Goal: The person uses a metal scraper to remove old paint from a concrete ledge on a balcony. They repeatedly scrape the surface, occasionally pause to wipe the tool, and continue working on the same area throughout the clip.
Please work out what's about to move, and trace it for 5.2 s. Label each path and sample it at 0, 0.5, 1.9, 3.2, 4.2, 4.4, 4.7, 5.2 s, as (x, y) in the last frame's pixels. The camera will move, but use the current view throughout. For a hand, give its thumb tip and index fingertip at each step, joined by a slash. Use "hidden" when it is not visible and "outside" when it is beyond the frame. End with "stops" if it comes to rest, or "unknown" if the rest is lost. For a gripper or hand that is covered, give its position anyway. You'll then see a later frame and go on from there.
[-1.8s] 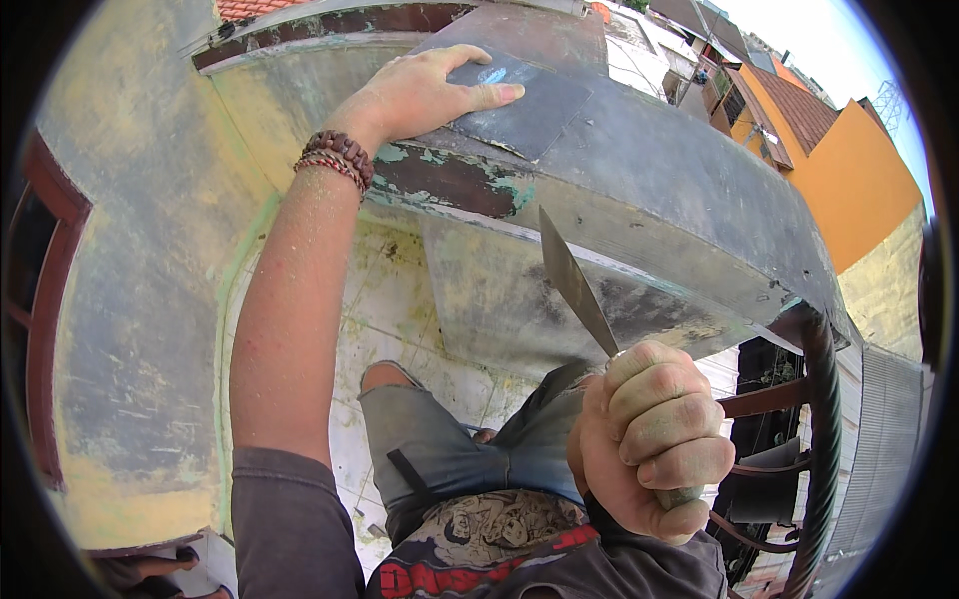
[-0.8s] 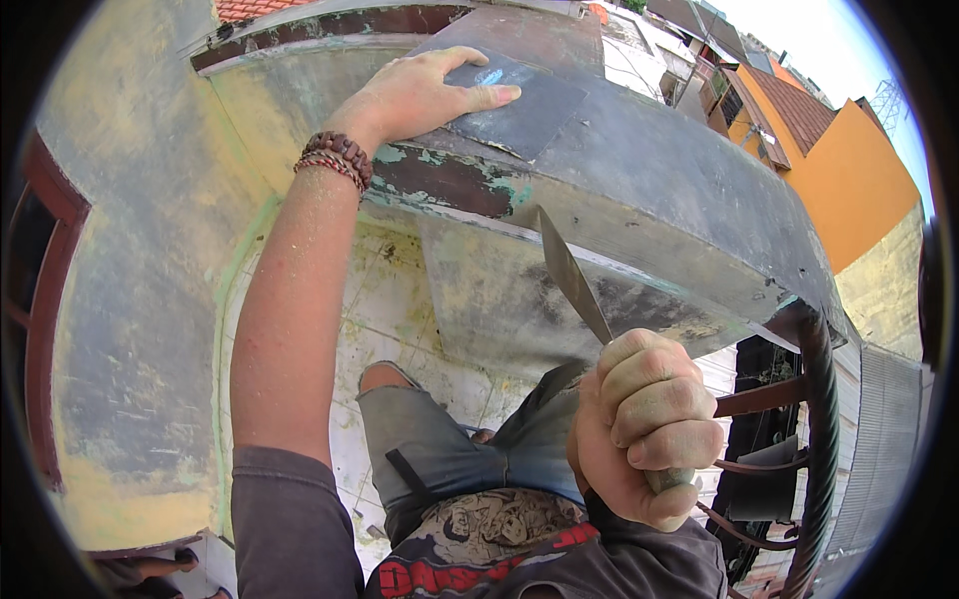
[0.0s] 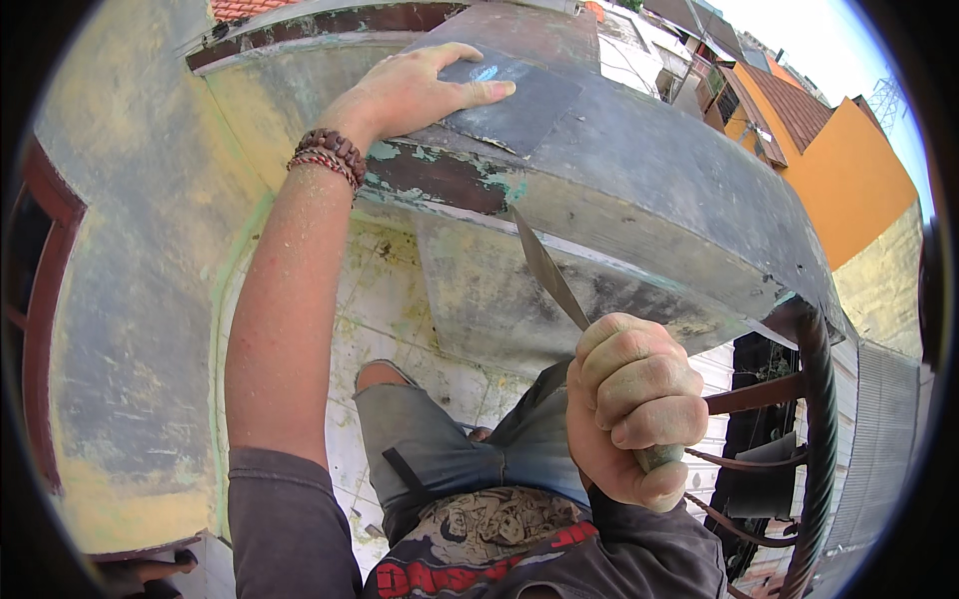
metal paint scraper: (574, 310) (599, 304) (657, 315) (636, 384) (572, 311) (562, 306) (555, 301) (550, 305)
right hand: (696, 483)/(629, 428) (722, 480)/(651, 419) (777, 483)/(731, 442) (708, 415)/(682, 395) (582, 367)/(571, 319) (562, 357)/(560, 309) (547, 360)/(553, 309) (536, 363)/(540, 316)

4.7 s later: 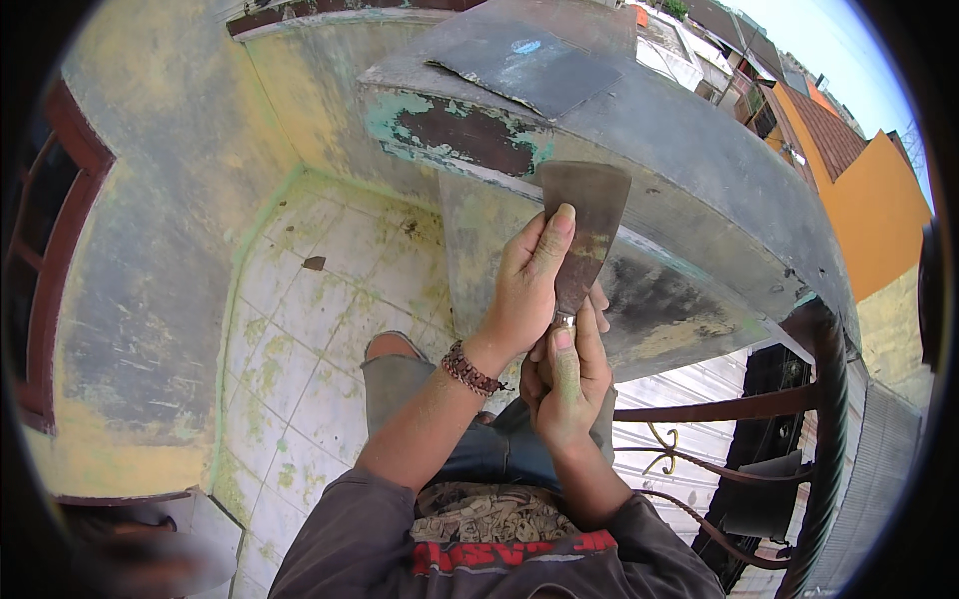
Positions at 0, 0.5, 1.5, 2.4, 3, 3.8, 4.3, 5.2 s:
left hand: (567, 212)/(588, 241) (563, 213)/(581, 246) (562, 208)/(577, 238) (570, 207)/(585, 236) (571, 190)/(589, 230) (563, 207)/(578, 239) stops
right hand: (562, 333)/(573, 284) (550, 334)/(558, 289) (547, 327)/(557, 284) (552, 324)/(557, 281) (551, 318)/(568, 272) (549, 325)/(556, 284) (544, 328)/(558, 283) (552, 316)/(561, 271)

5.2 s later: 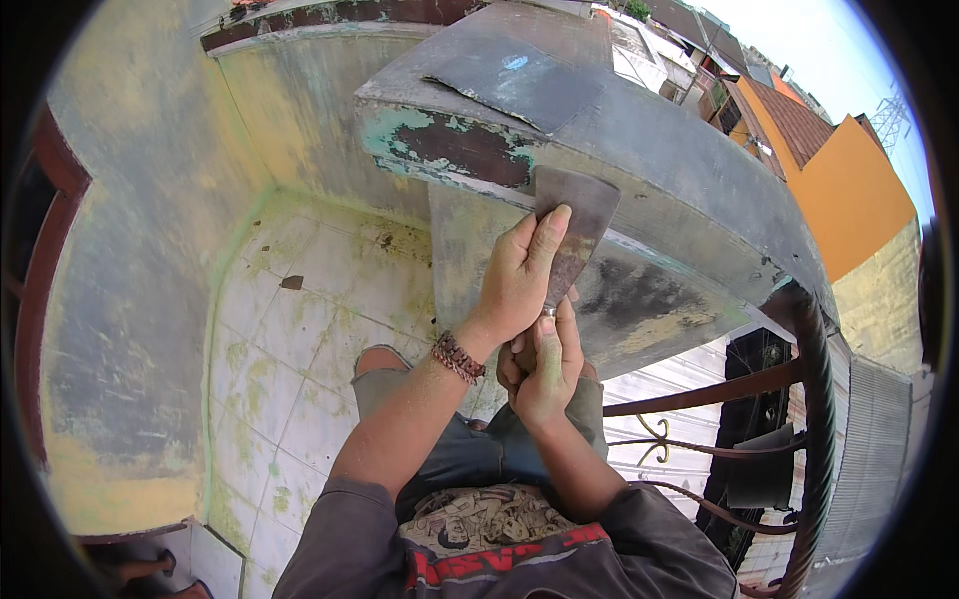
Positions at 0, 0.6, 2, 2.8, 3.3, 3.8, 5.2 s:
metal paint scraper: (562, 271) hidden (734, 273) (753, 161) (750, 163) (757, 155) hidden
left hand: (558, 213)/(568, 239) (587, 258)/(547, 222) (559, 173)/(528, 131) (394, 214)/(376, 188) (387, 250)/(381, 262) (517, 340)/(515, 338) unknown
right hand: (547, 319)/(550, 276) (547, 392)/(556, 371) (701, 328)/(721, 284) (743, 162)/(757, 141) (736, 167)/(751, 147) (743, 164)/(755, 151) unknown

